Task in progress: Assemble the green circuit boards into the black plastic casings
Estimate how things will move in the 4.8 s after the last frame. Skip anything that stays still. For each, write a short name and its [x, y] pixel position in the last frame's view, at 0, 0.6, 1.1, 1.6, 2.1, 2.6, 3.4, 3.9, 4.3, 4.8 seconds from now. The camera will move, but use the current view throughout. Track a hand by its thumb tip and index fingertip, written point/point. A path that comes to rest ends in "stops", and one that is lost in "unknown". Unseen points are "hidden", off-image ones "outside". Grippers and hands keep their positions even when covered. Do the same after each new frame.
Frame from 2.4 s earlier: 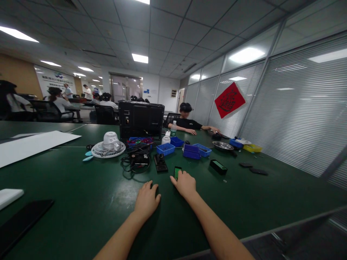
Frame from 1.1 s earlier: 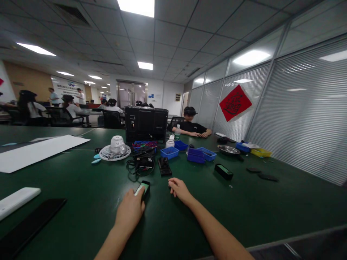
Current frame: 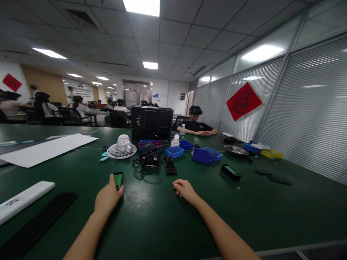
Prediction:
black plastic casing: [118, 181] [150, 190] [167, 190] [168, 189] [169, 187] [168, 186] [177, 188] [202, 184] stops
green circuit board: [118, 180] [150, 187] [167, 187] [169, 187] [170, 185] [170, 184] [178, 186] [203, 183] hidden hidden
left hand: [121, 183]/[110, 175] [154, 200]/[148, 184] [169, 201]/[163, 180] [165, 200]/[163, 179] [164, 198]/[164, 178] [165, 196]/[164, 178] [165, 203]/[164, 184] [164, 203]/[165, 189] [165, 202]/[166, 190] [166, 202]/[168, 192]
right hand: [174, 185]/[172, 186] [175, 186]/[172, 186] [174, 185]/[172, 185] [166, 193]/[169, 175] [165, 197]/[167, 177] [166, 195]/[168, 176] [175, 193]/[177, 181] [201, 190]/[205, 180] [206, 183]/[206, 183] [204, 183]/[206, 177]

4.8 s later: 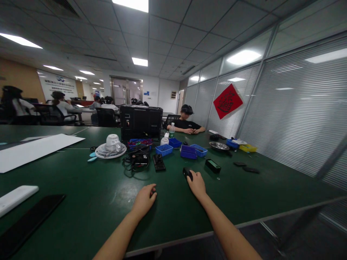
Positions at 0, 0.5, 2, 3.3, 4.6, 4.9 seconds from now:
black plastic casing: [188, 176] [195, 174] [178, 177] [179, 180] stops
green circuit board: hidden hidden [194, 173] [187, 175] [179, 174] [179, 173]
left hand: [155, 194]/[157, 186] [155, 194]/[157, 186] [183, 192]/[183, 177] [182, 190]/[182, 189] [180, 190]/[176, 177] [179, 190]/[175, 177]
right hand: [189, 176]/[190, 171] [195, 172]/[201, 173] [194, 175]/[198, 176] [190, 179]/[187, 177] [179, 177]/[181, 172] [179, 176]/[181, 171]

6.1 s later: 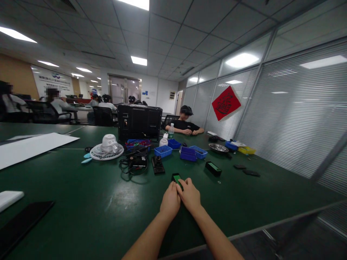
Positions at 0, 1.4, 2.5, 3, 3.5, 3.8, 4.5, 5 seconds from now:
black plastic casing: [177, 182] [130, 190] [134, 188] [147, 187] [163, 183] [174, 180] [182, 178] [191, 178]
green circuit board: [178, 180] [130, 187] [134, 186] [147, 185] [164, 181] [175, 178] hidden hidden
left hand: [178, 193]/[178, 183] [131, 197]/[127, 185] [136, 195]/[129, 191] [147, 203]/[144, 185] [148, 204]/[149, 193] [147, 203]/[148, 194] stops
right hand: [178, 185]/[179, 181] [175, 188]/[172, 185] [173, 191]/[170, 190] [148, 192]/[156, 178] [164, 188]/[170, 174] [174, 184]/[180, 175] [183, 181]/[185, 174] [197, 174]/[196, 181]

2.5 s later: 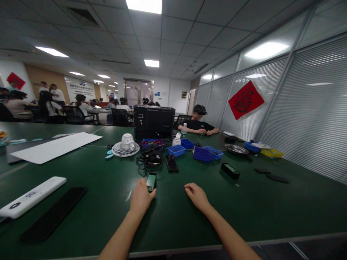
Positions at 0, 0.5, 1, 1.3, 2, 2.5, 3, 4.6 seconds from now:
black plastic casing: [151, 183] [163, 183] [177, 181] [188, 178] [196, 177] [206, 178] [207, 178] [193, 181]
green circuit board: [151, 181] [163, 181] [178, 179] [190, 177] hidden hidden hidden [208, 179]
left hand: [153, 189]/[146, 185] [163, 197]/[160, 181] [164, 199]/[164, 188] [163, 198]/[164, 190] [163, 197]/[164, 191] stops
right hand: [188, 189]/[185, 188] [164, 187]/[171, 175] [179, 185]/[184, 173] [188, 182]/[194, 174] [197, 180]/[200, 174] [212, 174]/[211, 181] [207, 177]/[212, 182] unknown

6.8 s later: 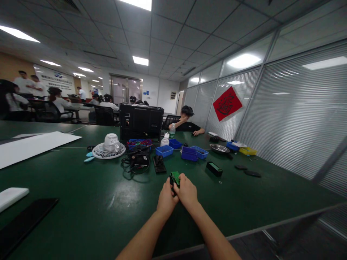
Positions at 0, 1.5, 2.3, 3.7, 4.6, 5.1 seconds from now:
black plastic casing: [174, 185] [174, 185] [146, 191] [124, 189] [165, 189] [190, 178]
green circuit board: [176, 178] [175, 182] [145, 190] [123, 186] [166, 187] [191, 176]
left hand: [176, 193]/[171, 178] [178, 194]/[173, 182] [142, 200]/[139, 183] [128, 194]/[120, 187] [161, 204]/[165, 194] [162, 204]/[165, 196]
right hand: [176, 184]/[179, 180] [181, 184]/[178, 184] [171, 193]/[170, 197] [171, 195]/[169, 197] [167, 194]/[168, 181] [189, 180]/[194, 173]

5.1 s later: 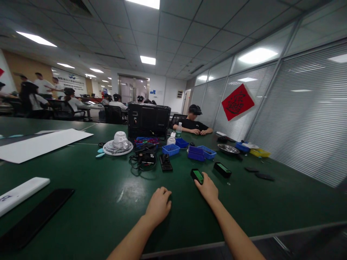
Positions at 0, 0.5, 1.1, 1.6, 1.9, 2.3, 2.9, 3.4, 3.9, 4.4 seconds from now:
black plastic casing: [197, 178] [203, 179] [197, 179] [196, 180] [196, 180] [204, 172] [187, 179] [184, 181] stops
right hand: [196, 179]/[202, 173] [206, 177]/[209, 177] [200, 176]/[202, 177] [205, 175]/[202, 183] [195, 179]/[201, 178] [203, 174]/[207, 177] [190, 184]/[184, 175] [195, 178]/[194, 173] [196, 182]/[200, 183] [203, 175]/[202, 175]

